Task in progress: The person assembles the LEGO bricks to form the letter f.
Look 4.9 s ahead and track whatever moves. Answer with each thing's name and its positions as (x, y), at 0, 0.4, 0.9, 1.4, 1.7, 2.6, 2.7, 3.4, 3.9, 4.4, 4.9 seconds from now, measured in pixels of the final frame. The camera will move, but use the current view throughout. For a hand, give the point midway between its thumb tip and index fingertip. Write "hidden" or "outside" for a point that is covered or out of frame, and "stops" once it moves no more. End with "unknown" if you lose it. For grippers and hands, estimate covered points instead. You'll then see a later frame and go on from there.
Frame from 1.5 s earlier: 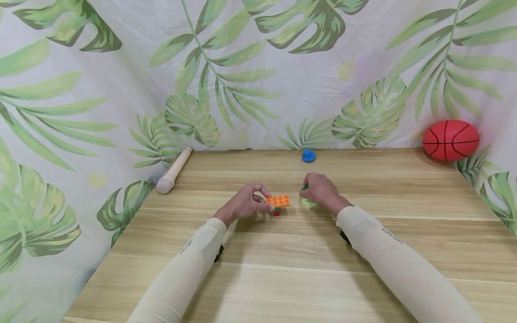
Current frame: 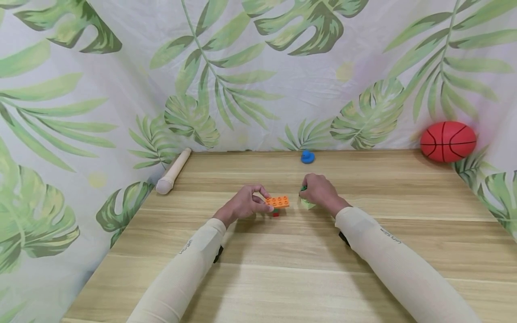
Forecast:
small dark green LEGO brick: (304, 188) (304, 189) (303, 188) (301, 187) (288, 182) (275, 196) stops
right hand: (295, 194) (296, 194) (296, 194) (289, 190) (275, 183) (263, 197) (263, 197) (261, 199) (261, 200) (261, 200) (265, 197)

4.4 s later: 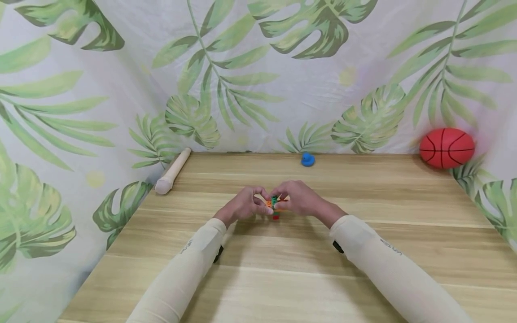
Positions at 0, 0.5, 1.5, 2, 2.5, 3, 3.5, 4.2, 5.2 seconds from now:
right hand: (262, 202) (266, 200) (292, 207) (297, 210) stops

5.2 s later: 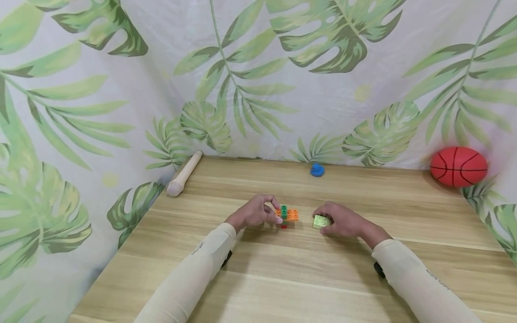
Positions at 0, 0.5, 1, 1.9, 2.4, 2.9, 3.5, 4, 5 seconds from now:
light green LEGO brick: (322, 221) (322, 221) (321, 221) (313, 218) (304, 203) (291, 203) (288, 206) stops
right hand: (306, 223) (307, 223) (307, 223) (300, 215) (292, 202) (280, 202) (277, 205) stops

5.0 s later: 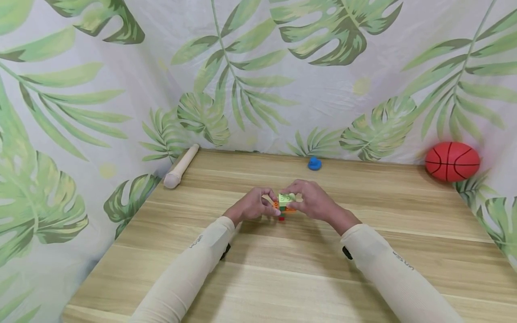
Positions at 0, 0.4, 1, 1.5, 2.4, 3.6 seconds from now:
small dark green LEGO brick: (283, 208) (283, 209) (281, 208) (283, 209) (283, 208) (285, 197)
right hand: (274, 199) (273, 199) (273, 200) (274, 200) (275, 200) (285, 204)

